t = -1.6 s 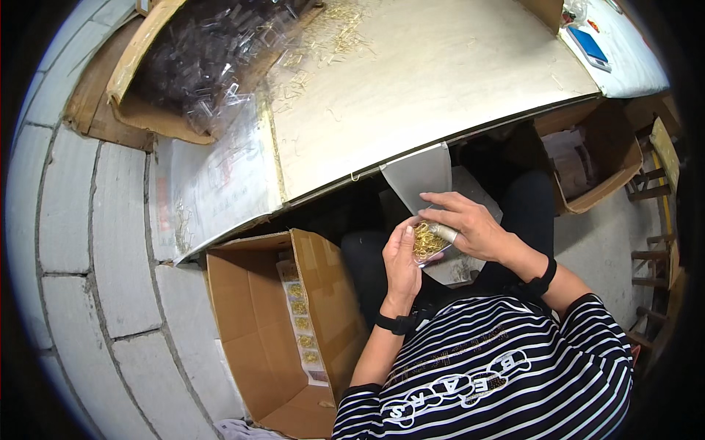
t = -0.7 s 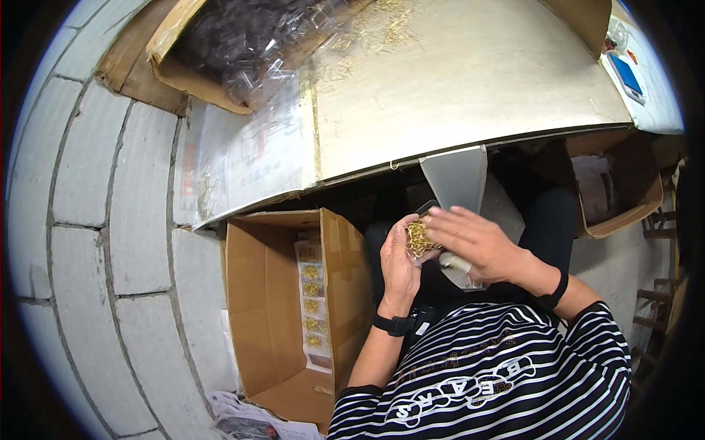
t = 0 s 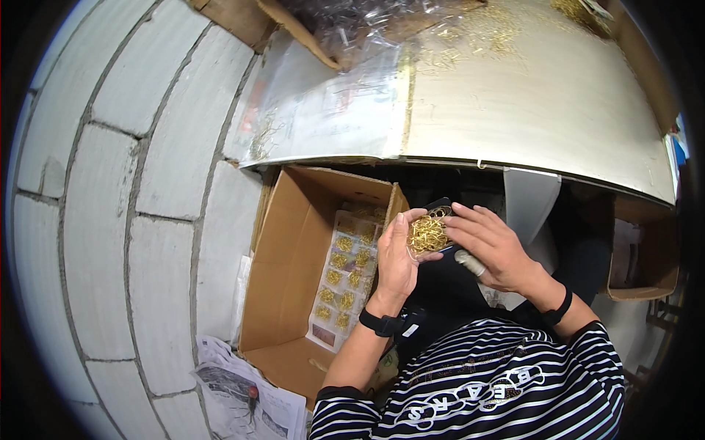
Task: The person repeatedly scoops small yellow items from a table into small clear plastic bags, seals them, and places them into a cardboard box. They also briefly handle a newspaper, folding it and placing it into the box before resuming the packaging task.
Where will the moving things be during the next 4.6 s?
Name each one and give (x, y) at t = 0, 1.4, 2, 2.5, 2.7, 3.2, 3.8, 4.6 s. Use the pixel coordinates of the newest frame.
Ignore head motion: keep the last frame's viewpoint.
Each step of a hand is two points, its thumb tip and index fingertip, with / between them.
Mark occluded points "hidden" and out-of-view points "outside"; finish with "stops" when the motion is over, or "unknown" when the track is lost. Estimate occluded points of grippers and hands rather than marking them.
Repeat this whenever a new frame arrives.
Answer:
clear plastic case of gold pins: (428, 232) (345, 338) hidden hidden hidden hidden hidden hidden
small clear plastic case: hidden hidden hidden hidden (337, 94) (447, 243) (493, 256) (505, 259)
bunch of gold pins: hidden hidden (495, 38) (506, 43) (541, 77) (542, 110) (532, 103) (528, 105)
left hand: (398, 217)/(424, 212) (330, 338)/(333, 338) (285, 256)/(284, 249) (345, 102)/(341, 94) (336, 104)/(331, 105) (440, 226)/(439, 219) (485, 228)/(493, 229) (495, 231)/(508, 234)
right hand: (462, 259)/(446, 230) (491, 235)/(466, 212) (516, 85)/(511, 67) (496, 58)/(503, 40) (525, 101)/(527, 76) (551, 123)/(566, 103) (504, 131)/(520, 106) (512, 137)/(523, 108)

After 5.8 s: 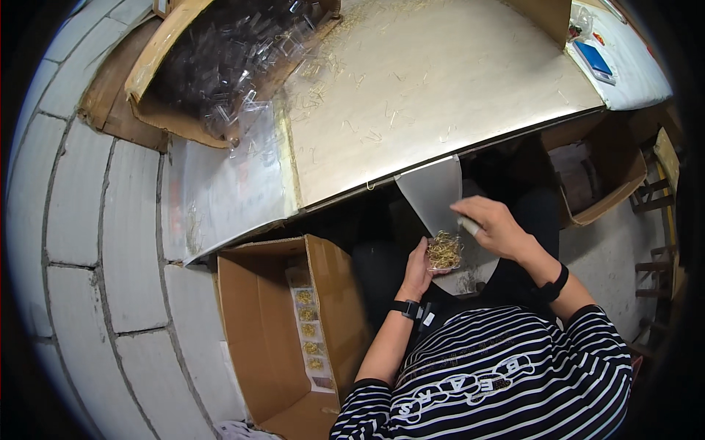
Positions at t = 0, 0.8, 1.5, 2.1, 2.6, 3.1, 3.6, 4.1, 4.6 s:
small clear plastic case: (444, 255) (423, 217) (304, 103) (378, 129) (401, 128) (378, 128) (385, 133) (389, 131) (380, 127)
bunch of gold pins: (444, 249) (425, 215) (306, 103) (379, 131) (401, 129) (377, 128) (385, 134) (389, 131) (373, 131)
left hand: (423, 239)/(441, 240) (418, 203)/(417, 195) (301, 97)/(297, 95) (365, 116)/(373, 113) (374, 112)/(394, 111) (353, 115)/(370, 110) (356, 113)/(381, 114) (358, 116)/(383, 114) (357, 118)/(369, 112)
right hand: (464, 224)/(455, 205) (430, 185)/(424, 170) (456, 126)/(450, 118) (398, 123)/(384, 99) (403, 106)/(393, 89) (392, 124)/(380, 107) (372, 113)/(360, 96) (391, 105)/(382, 94) (393, 146)/(374, 125)

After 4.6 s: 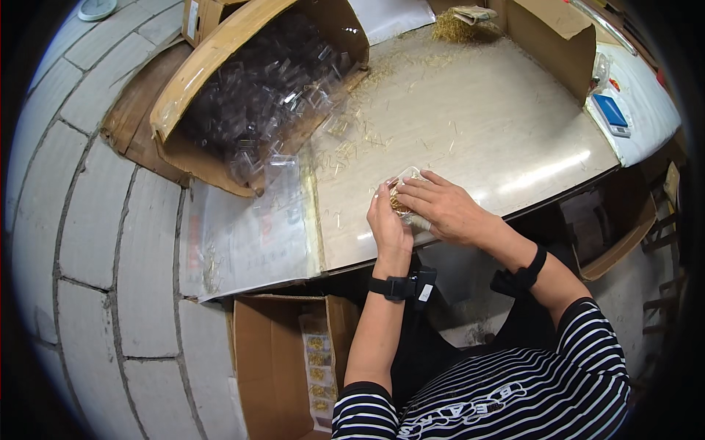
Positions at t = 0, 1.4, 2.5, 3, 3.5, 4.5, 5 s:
small clear plastic case: (404, 198) (466, 243) (502, 270) (486, 290) (472, 300) (456, 309) (441, 318)
bunch of gold pins: (398, 201) (463, 243) (502, 272) (483, 291) (464, 303) (452, 311) (439, 318)
left hand: (382, 186)/(394, 179) (448, 229)/(450, 221) (504, 270)/(499, 260) (465, 277)/(479, 273) (450, 286)/(468, 283) (433, 290)/(456, 288) (415, 306)/(436, 306)
right hand: (416, 218)/(399, 198) (480, 230)/(472, 218) (503, 281)/(515, 272) (524, 305)/(528, 278) (481, 328)/(472, 304) (475, 330)/(461, 304) (459, 356)/(432, 348)

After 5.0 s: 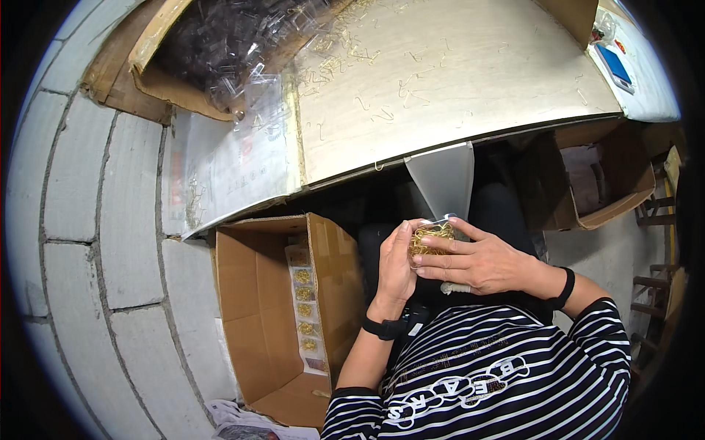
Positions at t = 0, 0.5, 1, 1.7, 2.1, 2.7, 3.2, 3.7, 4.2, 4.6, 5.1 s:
small clear plastic case: (433, 239) (434, 228) (437, 202) (445, 225) (436, 223) (431, 212) (377, 258) (288, 346) (322, 361) (330, 363) (330, 363)
bunch of gold pins: (431, 239) (429, 230) (436, 203) (445, 225) (436, 223) (431, 212) (376, 258) (288, 346) (322, 361) (330, 363) (330, 363)
left hand: (404, 223)/(427, 225) (406, 218)/(426, 206) (412, 213)/(430, 193) (425, 211)/(444, 207) (414, 214)/(435, 206) (402, 217)/(423, 196) (341, 255)/(353, 249) (277, 352)/(278, 348) (312, 369)/(311, 364) (307, 369)/(305, 365) (290, 338)/(294, 342)
right hand: (452, 285)/(423, 272) (460, 256)/(446, 242) (453, 209)/(455, 212) (463, 208)/(468, 202) (459, 210)/(462, 202) (453, 193)/(441, 189) (379, 232)/(365, 226) (442, 195)/(435, 182) (438, 245)/(430, 232) (431, 258)/(420, 243) (450, 260)/(438, 245)

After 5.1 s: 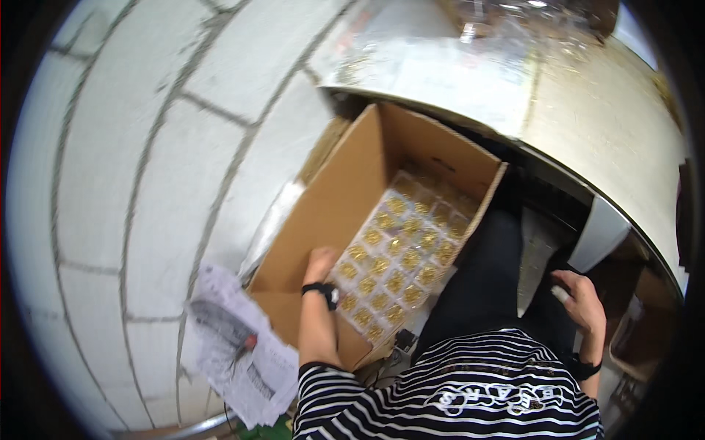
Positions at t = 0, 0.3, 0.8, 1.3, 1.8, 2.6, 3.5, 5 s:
newspaper sheet: (240, 350) (240, 350) (245, 345) (243, 342) (198, 342) (215, 317) (618, 106) (642, 168)
metal hand rake: (242, 351) (242, 351) (242, 351) (236, 348) (219, 302) hidden hidden hidden
left hand: (336, 249)/(337, 255) (359, 251)/(355, 236) (280, 404)/(258, 399) (272, 392)/(267, 383) (195, 396)/(203, 397) (214, 368)/(202, 354) (588, 168)/(598, 161) (556, 141)/(550, 135)
right hand: (558, 294)/(557, 276) (543, 290)/(540, 272) (417, 321)/(404, 311) (264, 333)/(252, 327) (290, 296)/(284, 275) (269, 318)/(256, 299) (669, 231)/(671, 230) (671, 268)/(672, 275)

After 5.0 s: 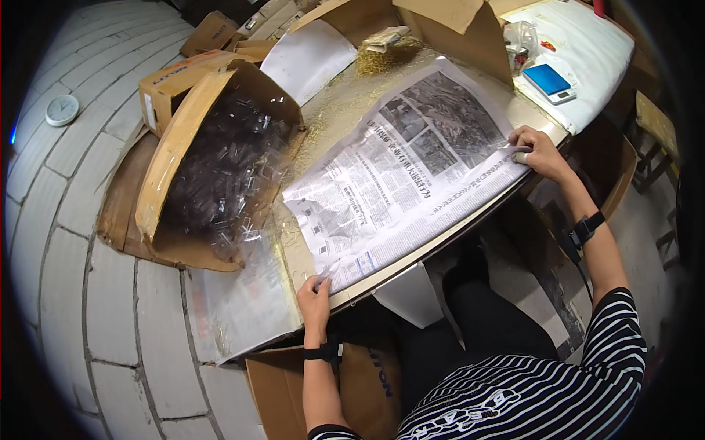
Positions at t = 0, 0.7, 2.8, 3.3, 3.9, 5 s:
newspaper sheet: (402, 176) (401, 177) (394, 178) (396, 186) (396, 184) (381, 194)
left hand: (328, 281)/(324, 279) (443, 259)/(438, 222) (362, 273)/(340, 248) (403, 275)/(381, 241) (404, 269)/(384, 239) (412, 271)/(387, 240)
right hand: (518, 158)/(526, 156) (515, 156)/(520, 152) (455, 176)/(457, 143) (493, 164)/(492, 135) (403, 186)/(395, 164) (418, 125)/(414, 106)

